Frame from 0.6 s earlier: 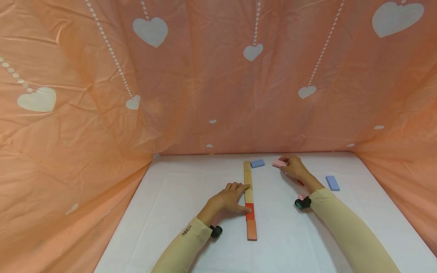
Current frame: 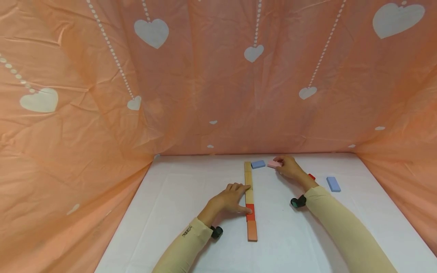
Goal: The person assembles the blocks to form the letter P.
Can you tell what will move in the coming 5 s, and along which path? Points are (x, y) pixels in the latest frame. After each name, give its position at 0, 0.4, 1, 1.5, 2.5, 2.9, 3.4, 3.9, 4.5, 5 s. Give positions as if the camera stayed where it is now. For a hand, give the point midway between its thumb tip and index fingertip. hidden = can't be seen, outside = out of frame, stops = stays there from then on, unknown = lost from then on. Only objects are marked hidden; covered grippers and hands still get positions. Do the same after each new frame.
dark red rectangular block: (312, 177) (312, 177) (312, 177) (312, 177) (312, 177) (312, 177) (312, 177) (309, 179) (307, 180) (303, 177)
right hand: (273, 165) (271, 165) (271, 165) (271, 166) (285, 162) (295, 167) (303, 176) (306, 180) (305, 181) (299, 179)

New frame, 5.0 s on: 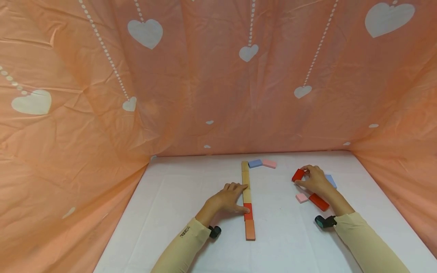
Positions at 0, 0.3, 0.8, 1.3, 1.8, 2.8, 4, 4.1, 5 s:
dark red rectangular block: (298, 175) (292, 173) (283, 173) stops
right hand: (296, 177) (289, 175) (281, 174) (278, 174) (278, 174) (279, 171) (297, 199) stops

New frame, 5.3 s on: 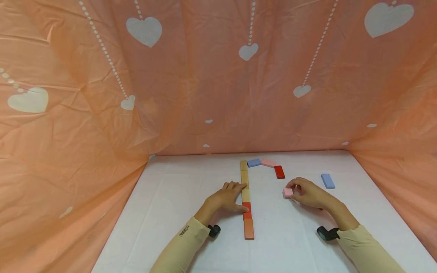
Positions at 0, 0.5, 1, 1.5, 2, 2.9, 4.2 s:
small pink square block: (288, 193) (275, 189) (263, 186) (257, 185) (253, 185) stops
right hand: (285, 194) (274, 191) (262, 188) (255, 187) (251, 187) (250, 187) (286, 191)

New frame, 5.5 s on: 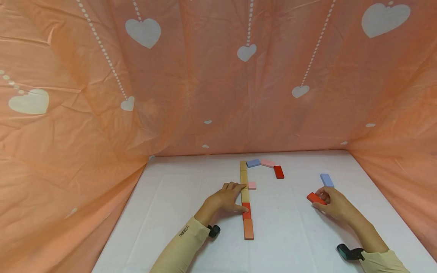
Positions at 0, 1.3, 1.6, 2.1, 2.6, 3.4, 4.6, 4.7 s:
orange-red rectangular block: (316, 199) (286, 188) (278, 187) (269, 186) (264, 185) stops
right hand: (313, 202) (282, 190) (275, 189) (266, 187) (261, 186) stops

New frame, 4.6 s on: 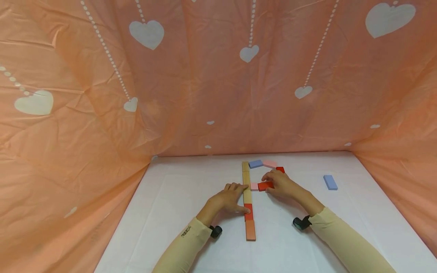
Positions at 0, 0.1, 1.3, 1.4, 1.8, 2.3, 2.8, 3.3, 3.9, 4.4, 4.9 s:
blue rectangular block: (330, 182) (330, 182) (330, 182) (330, 182) (330, 182) (330, 181) (328, 181) (321, 180) (304, 180) (291, 183) (282, 184)
right hand: (262, 187) (264, 186) (310, 178) (313, 177) (323, 177) (328, 181) (328, 182) (320, 181) (300, 182) (287, 184) (279, 186)

